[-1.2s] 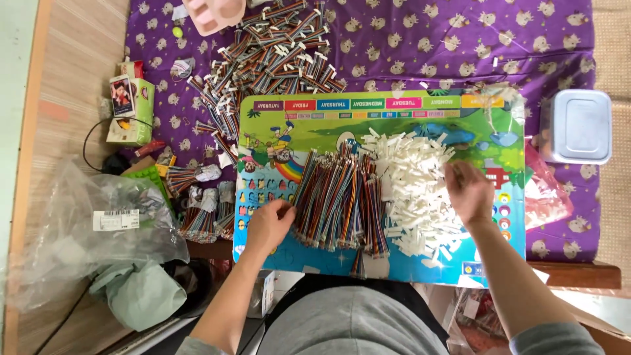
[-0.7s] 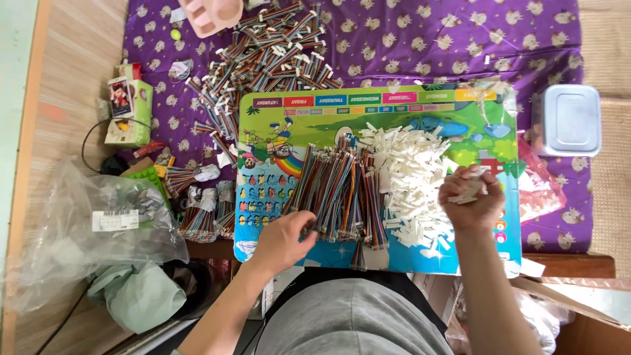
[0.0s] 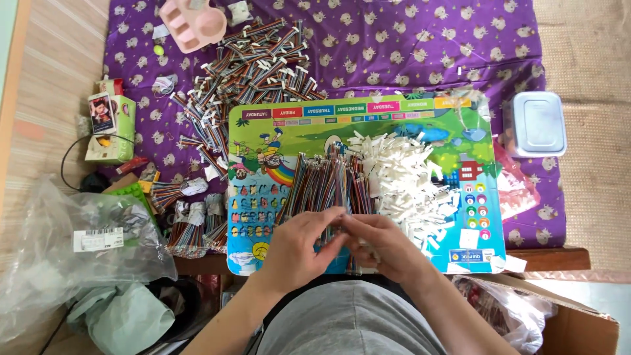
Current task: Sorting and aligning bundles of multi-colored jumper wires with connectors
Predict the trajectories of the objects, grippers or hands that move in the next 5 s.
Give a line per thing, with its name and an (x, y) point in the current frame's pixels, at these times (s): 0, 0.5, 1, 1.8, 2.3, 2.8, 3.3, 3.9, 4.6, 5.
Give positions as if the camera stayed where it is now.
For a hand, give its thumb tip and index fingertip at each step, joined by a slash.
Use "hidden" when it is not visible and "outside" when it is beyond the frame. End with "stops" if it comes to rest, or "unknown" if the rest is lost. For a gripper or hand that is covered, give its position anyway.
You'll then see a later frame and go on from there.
multi-colored jumper wire strip: (337, 192) (331, 184) (334, 192) (340, 242) (334, 245) (322, 238) (317, 241) (314, 236) (298, 239) (300, 240)
handful of white plastic connectors: (373, 254) hidden hidden (388, 223) (391, 228) (388, 231) (390, 226) (392, 221) (399, 221) (398, 222)
left hand: (343, 233)/(344, 211) (354, 224)/(361, 217) (348, 199)/(356, 204) (370, 218)/(368, 221) (365, 214)/(365, 223) (354, 210)/(357, 214) (354, 221)/(358, 226) (354, 234)/(359, 237) (346, 240)/(344, 245) (350, 243)/(349, 246)
right hand: (347, 214)/(344, 236) (344, 234)/(340, 248) (348, 243)/(375, 260) (364, 192)/(357, 199) (361, 186)/(353, 206) (367, 186)/(357, 204) (366, 208)/(363, 202) (365, 226)/(355, 220) (368, 231)/(359, 218) (371, 235)/(362, 221)

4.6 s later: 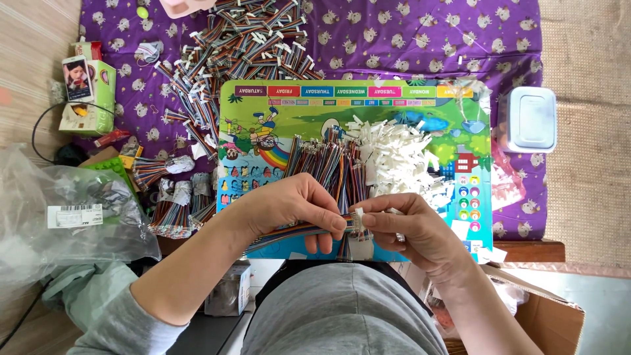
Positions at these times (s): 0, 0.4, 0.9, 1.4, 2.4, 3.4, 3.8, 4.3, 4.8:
multi-colored jumper wire strip: (296, 232) (298, 232) (294, 230) (296, 226) (297, 218) (266, 163) (259, 187) stops
multi-colored jumper wire strip: hidden hidden hidden hidden hidden hidden (343, 192) (359, 193) (337, 190)
handful of white plastic connectors: (396, 214) (395, 215) (390, 216) (389, 216) (376, 223) (388, 219) (391, 224) (396, 230) (383, 240)
left hand: (344, 233)/(341, 237) (347, 235)/(345, 238) (343, 233)/(345, 235) (340, 233)/(343, 234) (331, 225)/(332, 240) (277, 164)/(268, 153) (337, 223)/(334, 234) (363, 225)/(374, 217) (350, 181)/(358, 188)
right hand: (365, 223)/(355, 209) (367, 227)/(358, 213) (362, 227)/(356, 215) (354, 225)/(349, 217) (344, 222)/(341, 219) (377, 191)/(367, 204) (347, 220)/(345, 227) (371, 236)/(375, 239) (353, 243)/(355, 256)

